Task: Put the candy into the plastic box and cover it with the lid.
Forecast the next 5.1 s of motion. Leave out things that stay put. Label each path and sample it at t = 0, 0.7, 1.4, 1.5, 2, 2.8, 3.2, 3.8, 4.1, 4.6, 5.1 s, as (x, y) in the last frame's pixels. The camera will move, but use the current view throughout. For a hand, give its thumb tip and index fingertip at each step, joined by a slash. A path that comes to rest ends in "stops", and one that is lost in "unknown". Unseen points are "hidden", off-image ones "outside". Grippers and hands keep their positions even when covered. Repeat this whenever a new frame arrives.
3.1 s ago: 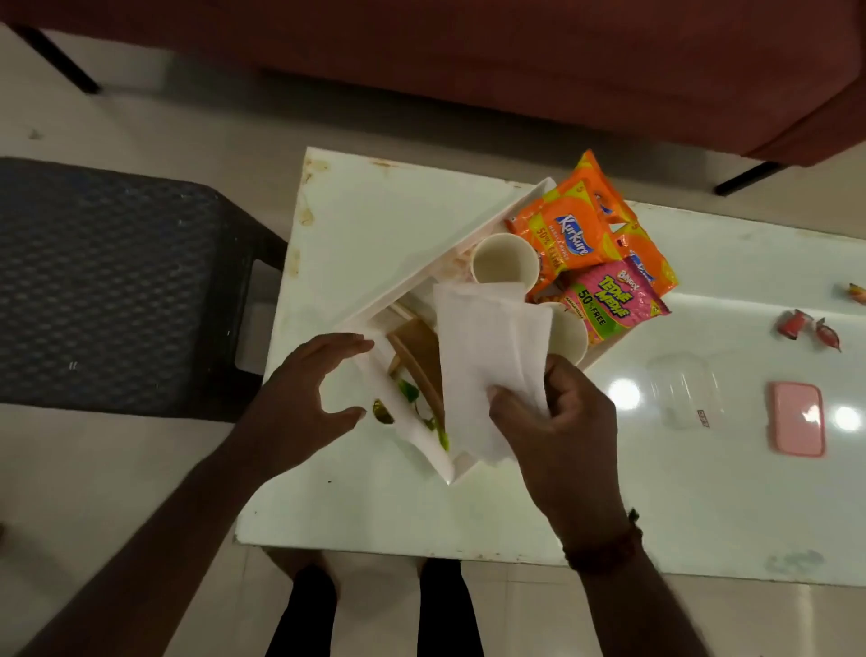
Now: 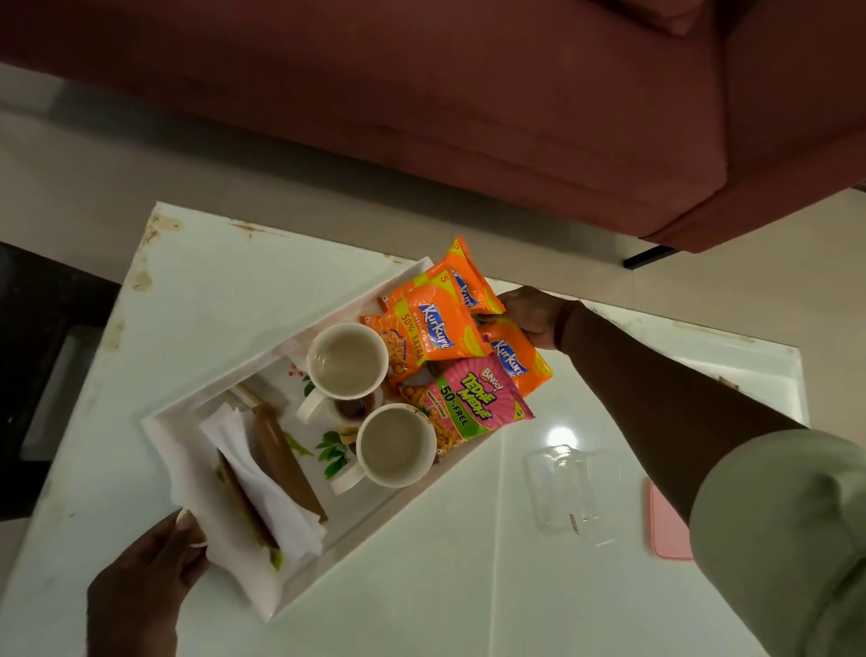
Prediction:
white paper tissues: (268, 488) (260, 366) (277, 362) (277, 363) (272, 367) (274, 366) (274, 369) (274, 369) hidden hidden hidden
white serving tray with mugs and snack packets: (338, 427) (367, 381) (386, 381) (386, 381) (378, 384) stops
clear plastic box: (566, 490) (566, 490) (566, 490) (566, 490) (566, 490) (566, 490) (566, 490) (566, 490) (566, 490) (566, 490) (583, 485)
red wrapped candy: (700, 429) (700, 429) (700, 429) (700, 429) (700, 429) (700, 429) (700, 429) (700, 429) (700, 429) (700, 429) (707, 450)
left hand: (187, 521)/(198, 506) (181, 343)/(183, 332) (212, 335)/(215, 330) (212, 337)/(217, 333) (208, 343)/(212, 336) (212, 344)/(215, 342) (173, 331)/(174, 323) (554, 597)/(542, 544) (656, 543)/(623, 496) (634, 575)/(597, 464) (624, 564)/(601, 463)
right hand: (468, 315)/(468, 326) (523, 362)/(507, 367) (538, 376)/(523, 381) (538, 376)/(523, 381) (527, 381)/(515, 384) (525, 379)/(512, 390) (564, 386)/(551, 389) (684, 488)/(684, 467) (672, 536)/(690, 503) (684, 468)/(722, 436) (659, 425)/(674, 399)

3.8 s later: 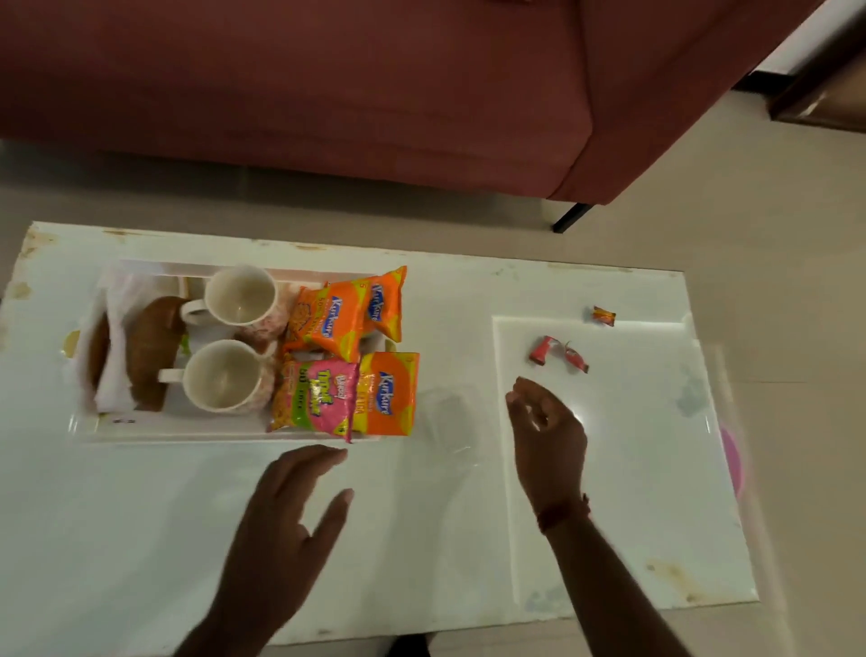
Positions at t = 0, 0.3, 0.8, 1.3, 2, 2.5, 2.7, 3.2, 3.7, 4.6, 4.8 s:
clear plastic box: (453, 423) (453, 423) (453, 423) (462, 424) (493, 418) (510, 398) (507, 400) (499, 395) (500, 390) (498, 395) (493, 400)
red wrapped candy: (543, 350) (543, 350) (543, 350) (543, 350) (552, 395) (517, 411) (507, 402) stops
red wrapped candy: (575, 358) (575, 358) (575, 358) (572, 370) (566, 396) (543, 398) (534, 399) stops
orange wrapped candy: (604, 316) (604, 316) (604, 316) (604, 316) (604, 316) (604, 316) (604, 316) (598, 312) (587, 329) (531, 399) (531, 399)
left hand: (348, 496)/(346, 455) (481, 449)/(460, 415) (494, 492)/(458, 398) (483, 483)/(458, 395) (525, 469)/(493, 366) (541, 449)/(509, 344) (532, 447)/(507, 340) (520, 440)/(501, 327) (521, 436)/(503, 323) (519, 443)/(498, 329) (516, 447)/(495, 334)
right hand: (511, 398)/(517, 382) (527, 451)/(548, 420) (544, 390)/(581, 356) (528, 358)/(544, 333) (533, 406)/(534, 386) (511, 421)/(499, 391) (536, 389)/(538, 361) (606, 327)/(595, 292) (588, 333)/(579, 322) (557, 418)/(592, 391) (527, 447)/(579, 416)

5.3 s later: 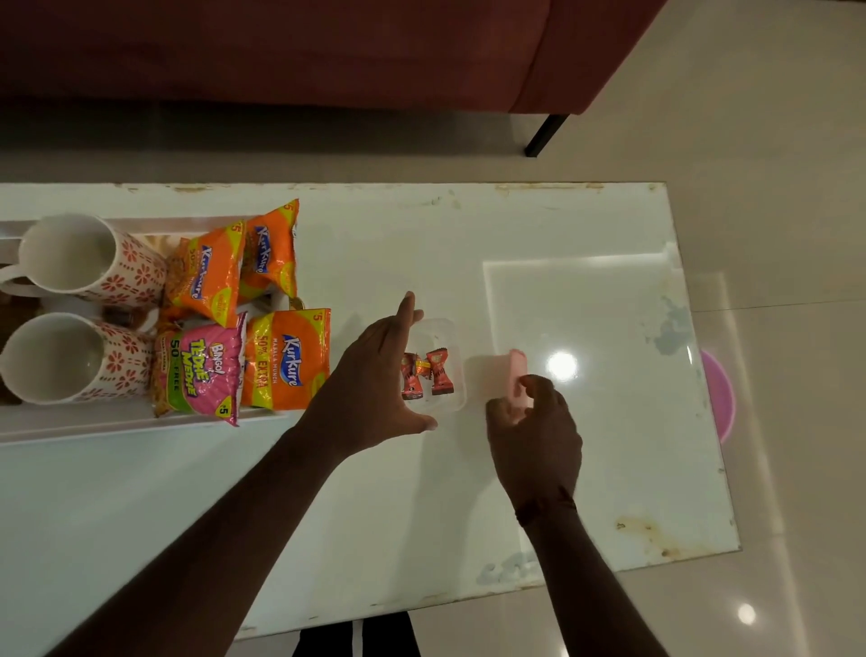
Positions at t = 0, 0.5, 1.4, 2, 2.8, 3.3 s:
pink plastic lid: (516, 383) (473, 376) (414, 371) (418, 375) stops
left hand: (447, 423)/(413, 292) (441, 432)/(410, 302) (399, 377)/(382, 356) (395, 378)/(384, 363) (389, 316)/(385, 313) (393, 320)/(391, 317)
right hand: (499, 402)/(516, 384) (508, 366)/(516, 364) (452, 357)/(456, 357) (450, 363)/(453, 363) (448, 405)/(451, 403) (447, 404)/(453, 404)

